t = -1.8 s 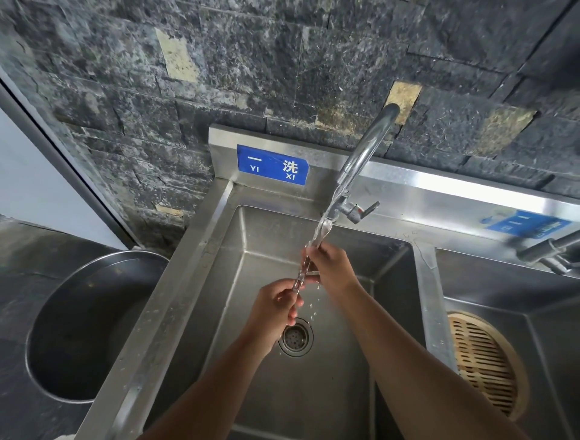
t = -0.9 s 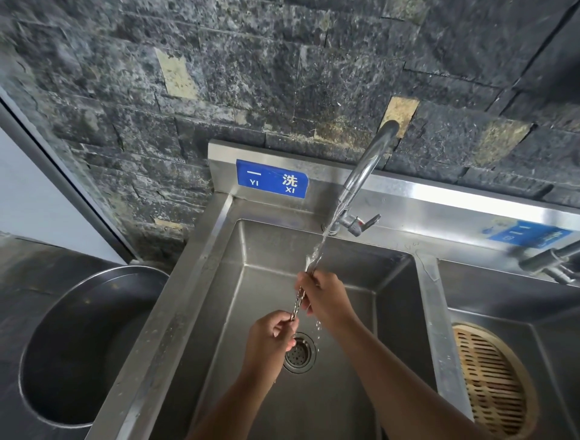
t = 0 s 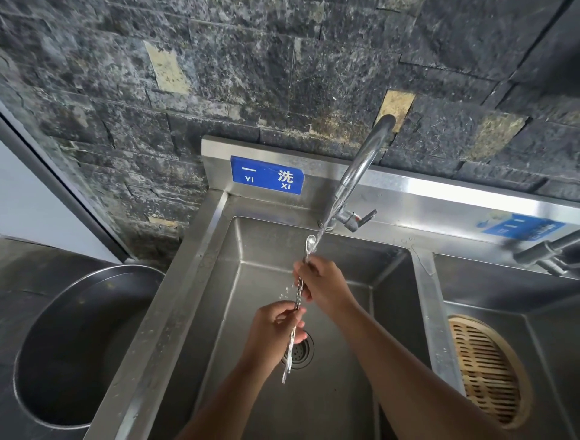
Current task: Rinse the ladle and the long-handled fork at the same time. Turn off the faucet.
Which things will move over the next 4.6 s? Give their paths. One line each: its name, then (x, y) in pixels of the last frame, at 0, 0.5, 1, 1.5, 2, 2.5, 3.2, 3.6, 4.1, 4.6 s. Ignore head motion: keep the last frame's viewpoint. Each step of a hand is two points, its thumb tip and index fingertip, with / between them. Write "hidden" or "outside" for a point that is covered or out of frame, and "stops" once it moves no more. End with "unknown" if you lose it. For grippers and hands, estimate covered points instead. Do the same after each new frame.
long twisted metal spoon with fork end: (298, 307) (305, 314) (299, 309) (331, 328) (363, 339) (366, 334) (376, 314) stops
long twisted metal spoon with fork end: (297, 309) (304, 317) (298, 311) (330, 330) (362, 340) (366, 335) (376, 314) stops
left hand: (300, 309)/(304, 311) (304, 312)/(317, 314) (303, 310)/(305, 313) (313, 344)/(320, 343) (334, 370)/(338, 372) (341, 359)/(342, 367) (327, 339)/(332, 343) (332, 234)/(331, 230) (344, 212)/(341, 189) (342, 207)/(343, 191)
right hand: (298, 265)/(299, 279) (308, 282)/(308, 294) (299, 282)/(299, 292) (312, 326)/(317, 329) (337, 358)/(344, 358) (342, 357)/(343, 355) (344, 334)/(343, 335) (358, 232)/(366, 226) (347, 224)/(356, 215) (354, 221)/(358, 216)

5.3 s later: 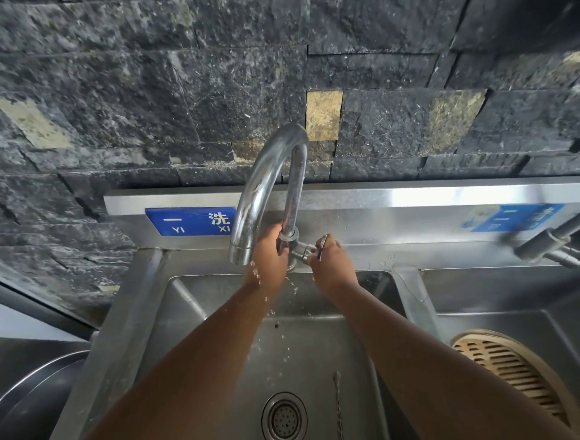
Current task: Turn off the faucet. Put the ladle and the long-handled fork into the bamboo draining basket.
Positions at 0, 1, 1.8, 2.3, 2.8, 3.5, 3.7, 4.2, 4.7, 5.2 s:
long twisted metal spoon with fork end: (339, 415) (339, 415) (358, 432) outside outside outside outside outside (574, 408) (549, 405)
long twisted metal spoon with fork end: (339, 415) (339, 415) (361, 434) outside outside outside outside outside outside outside
left hand: (286, 247)/(284, 221) outside outside outside outside outside outside outside outside outside
right hand: (312, 256)/(318, 249) outside (347, 427)/(347, 424) outside/(345, 439) outside outside (576, 433)/outside (563, 414)/(565, 418) (516, 389)/(519, 394) (511, 390)/(515, 396)

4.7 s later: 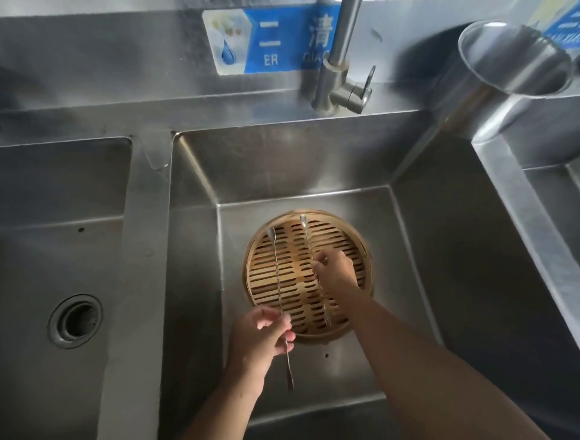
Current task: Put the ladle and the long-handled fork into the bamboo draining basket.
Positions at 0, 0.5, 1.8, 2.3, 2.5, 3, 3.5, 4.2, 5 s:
long twisted metal spoon with fork end: (281, 307) (282, 309) (284, 308) (287, 301) (284, 305) (283, 313) (290, 279) (300, 275) (297, 278)
left hand: (286, 318)/(284, 323) (289, 318)/(286, 321) (290, 318)/(289, 320) (292, 309)/(291, 313) (290, 312)/(290, 315) (289, 323)/(287, 326) (286, 309)/(282, 304) (277, 299)/(274, 294) (277, 303)/(275, 299)
right hand: (314, 262)/(313, 266) (320, 264)/(319, 269) (316, 262)/(317, 265) (309, 260)/(313, 266) (286, 277)/(288, 286) (283, 305)/(289, 312) (291, 278)/(291, 284) (299, 272)/(298, 279) (302, 277)/(298, 275)

